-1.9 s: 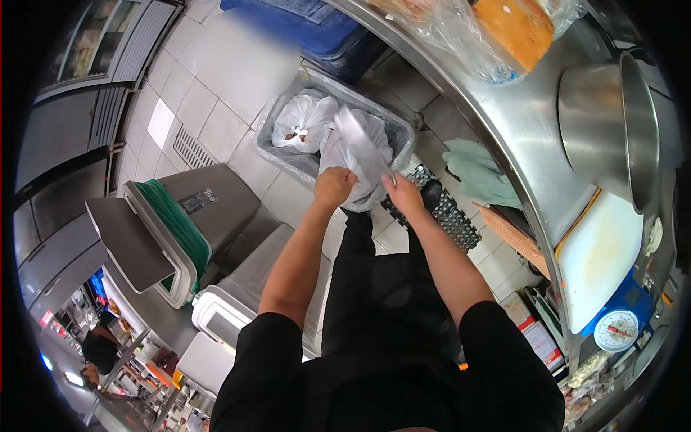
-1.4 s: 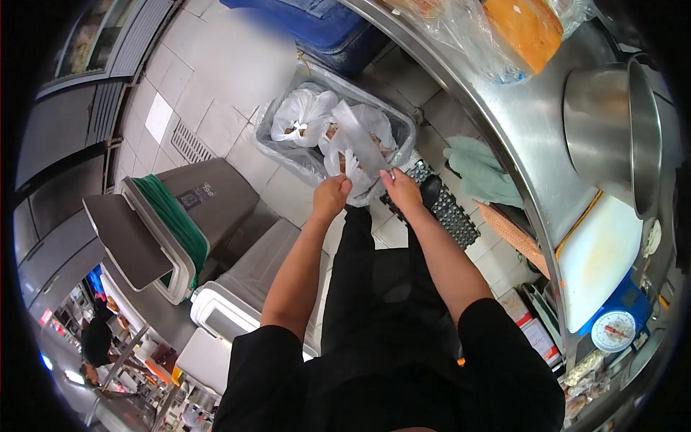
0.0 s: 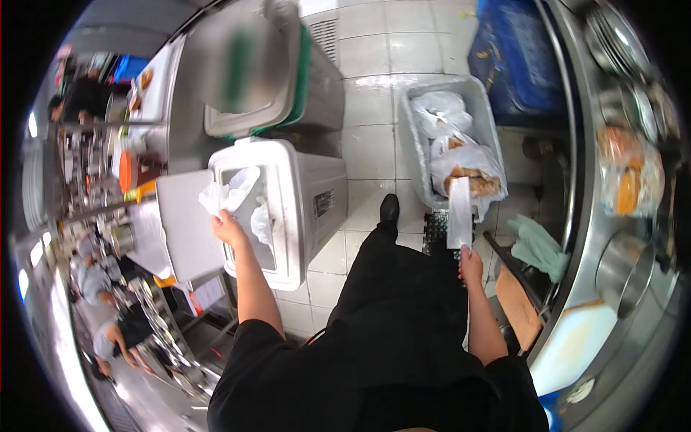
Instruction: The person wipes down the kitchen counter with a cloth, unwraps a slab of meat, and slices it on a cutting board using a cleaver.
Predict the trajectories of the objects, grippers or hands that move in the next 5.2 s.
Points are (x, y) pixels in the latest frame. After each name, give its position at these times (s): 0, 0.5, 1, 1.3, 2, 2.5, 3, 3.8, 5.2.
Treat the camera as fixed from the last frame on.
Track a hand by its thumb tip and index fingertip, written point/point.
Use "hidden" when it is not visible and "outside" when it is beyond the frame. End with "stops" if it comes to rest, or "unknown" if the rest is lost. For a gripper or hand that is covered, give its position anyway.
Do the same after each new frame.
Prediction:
steel cleaver: (460, 216) (386, 227) (490, 244) (499, 232) (501, 196) (503, 201) (494, 218) (543, 399) (540, 412)
slab of cured meat: hidden hidden hidden hidden (484, 174) (487, 175) (486, 160) (597, 365) (568, 389)
clear plastic wrap: hidden hidden hidden hidden (484, 174) (487, 175) (486, 160) (598, 366) (568, 390)
knotted scrap of white plastic bag: (229, 191) (257, 199) hidden hidden hidden hidden hidden hidden hidden
left hand: (223, 208)/(227, 212) (252, 200)/(245, 196) (466, 206)/(462, 198) (473, 181)/(470, 178) (480, 153)/(478, 158) (488, 158)/(487, 159) (477, 162)/(477, 150) (595, 369)/(616, 336) (548, 387)/(565, 393)
right hand: (462, 242)/(461, 250) (403, 251)/(412, 257) (477, 267)/(478, 271) (489, 253)/(491, 256) (491, 213)/(492, 218) (499, 217)/(500, 221) (489, 246)/(490, 249) (513, 406)/(514, 404) (519, 417)/(519, 416)

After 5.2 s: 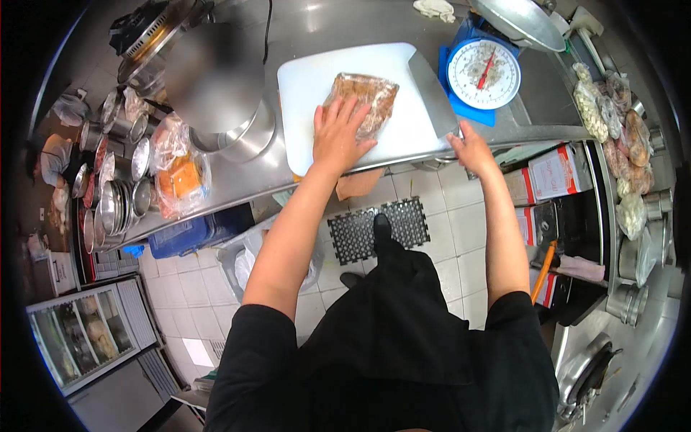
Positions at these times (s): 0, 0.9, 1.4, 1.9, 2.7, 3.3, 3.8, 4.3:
slab of cured meat: (362, 105) (362, 97) (357, 79) (332, 66) (345, 81) (357, 113) (368, 104) (374, 100)
clear plastic wrap: (364, 102) (363, 98) (360, 79) (331, 67) (344, 84) (353, 116) (367, 107) (374, 103)
left hand: (372, 139)/(368, 104) (355, 126)/(324, 89) (382, 97)/(361, 68) (339, 49)/(315, 45) (322, 71)/(308, 74) (312, 140)/(312, 108) (365, 97)/(356, 79) (370, 132)/(381, 88)

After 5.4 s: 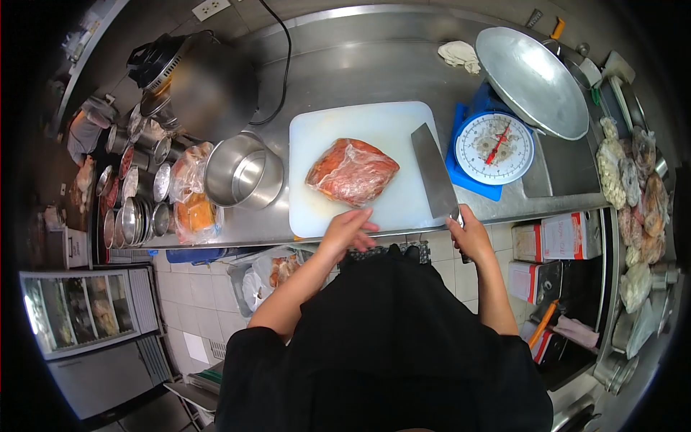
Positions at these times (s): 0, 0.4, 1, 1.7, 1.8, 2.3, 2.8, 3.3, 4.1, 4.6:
steel cleaver: (435, 175) (435, 175) (437, 174) (437, 174) (437, 175) (418, 164) (429, 177) (399, 162) (397, 158) (397, 168)
slab of cured meat: (352, 172) (352, 172) (357, 168) (361, 138) (361, 138) (362, 142) (345, 157) (340, 152) (353, 168) (359, 166)
clear plastic wrap: (352, 174) (352, 178) (370, 132) (329, 131) (315, 136) (324, 99) (279, 182) (295, 161) (316, 197) (311, 174)
left hand: (369, 211)/(371, 215) (348, 188)/(355, 196) (389, 72)/(383, 82) (307, 108)/(267, 96) (288, 166)/(260, 150) (293, 35)/(297, 60) (248, 183)/(259, 176) (283, 138)/(290, 140) (318, 216)/(309, 208) (301, 162)/(308, 159)
right hand: (448, 219)/(452, 211) (449, 219)/(452, 210) (449, 219)/(453, 210) (449, 219)/(453, 208) (449, 220)/(453, 211) (432, 211)/(436, 201) (440, 225)/(441, 218) (418, 209)/(424, 198) (420, 207)/(426, 194) (414, 212)/(422, 200)

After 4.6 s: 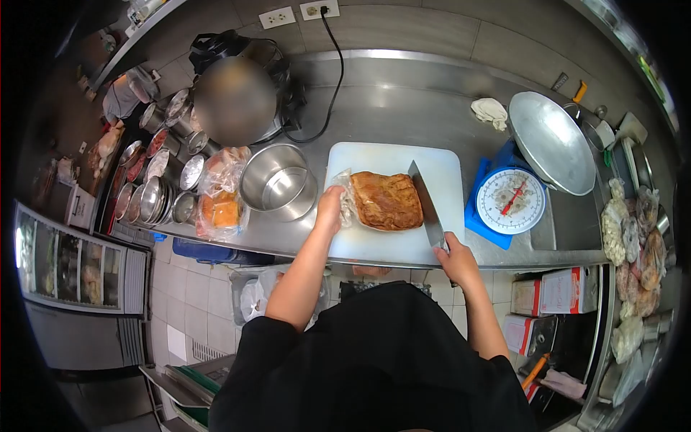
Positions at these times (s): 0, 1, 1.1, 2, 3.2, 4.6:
steel cleaver: (426, 206) (424, 230) (435, 214) (448, 212) (460, 220) (451, 212)
slab of cured meat: (387, 201) (404, 201) (403, 208) (403, 208) (421, 187) (402, 213)
clear plastic wrap: (344, 199) (418, 153) (428, 132) (281, 219) hidden (283, 228)
left hand: (340, 185)/(346, 184) (411, 109)/(419, 117) (410, 97)/(413, 105) (283, 217)/(279, 211) (404, 198)/(422, 176) (420, 181)/(421, 177)
right hand: (436, 247)/(444, 238) (427, 242)/(429, 237) (435, 241)/(437, 237) (453, 254)/(456, 247) (461, 261)/(469, 251) (460, 258)/(468, 249)

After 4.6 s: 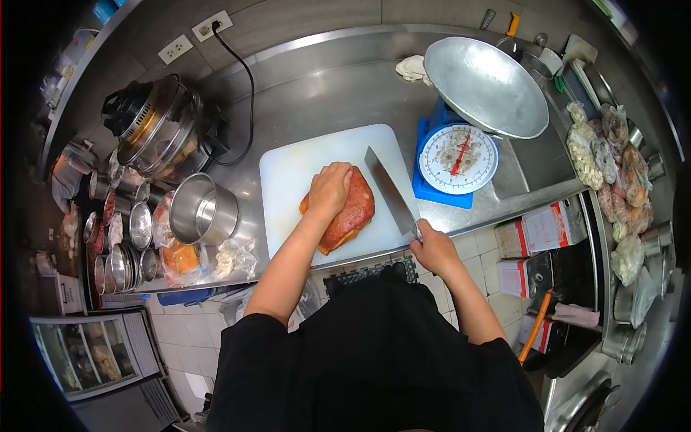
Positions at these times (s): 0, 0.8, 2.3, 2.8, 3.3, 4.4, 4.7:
steel cleaver: (391, 192) (372, 189) (362, 178) (372, 185) (409, 190) (408, 190) (388, 182)
thin slice of meat: hidden hidden hidden (374, 171) (376, 185) (366, 144) (366, 144)
left hand: (349, 170)/(350, 164) (347, 172)/(347, 165) (347, 169)/(348, 165) (346, 176)/(345, 172) (370, 175)/(377, 164) (342, 144)/(338, 137) (325, 250)/(328, 262)
right hand: (414, 238)/(421, 226) (404, 228)/(412, 217) (387, 211)/(390, 201) (398, 223)/(402, 211) (420, 236)/(431, 229) (419, 236)/(428, 227) (415, 226)/(421, 215)

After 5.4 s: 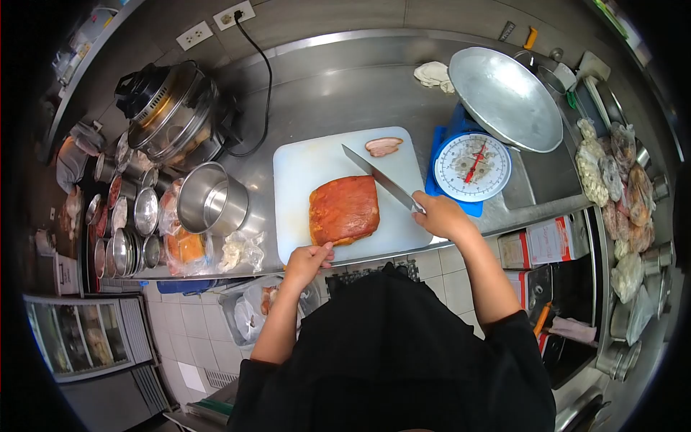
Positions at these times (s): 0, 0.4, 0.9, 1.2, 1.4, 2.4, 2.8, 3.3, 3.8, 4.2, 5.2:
steel cleaver: (383, 180) (398, 194) (400, 197) (400, 196) (400, 196) (398, 197) (399, 196) (398, 199) (358, 218) (354, 221) (414, 219)
slab of cured meat: (344, 210) (344, 210) (346, 211) (346, 216) (344, 215) (342, 214) (342, 215) (342, 216) (339, 217) (338, 217) (328, 214)
left hand: (331, 242)/(331, 254) (325, 211)/(315, 219) (347, 182)/(340, 181) (338, 179)/(334, 183) (328, 151)/(347, 158) (342, 154)/(361, 167) (342, 156)/(359, 168) (339, 157)/(357, 169) (339, 158)/(355, 169) (336, 158)/(353, 168) (348, 187)/(332, 179)
right hand: (417, 213)/(417, 199) (420, 236)/(427, 229) (419, 242)/(426, 230) (419, 241)/(426, 229) (420, 241)/(427, 229) (417, 242)/(425, 230) (416, 242)/(424, 230) (415, 245)/(422, 233) (380, 276)/(391, 259) (371, 276)/(385, 262) (426, 268)/(435, 261)

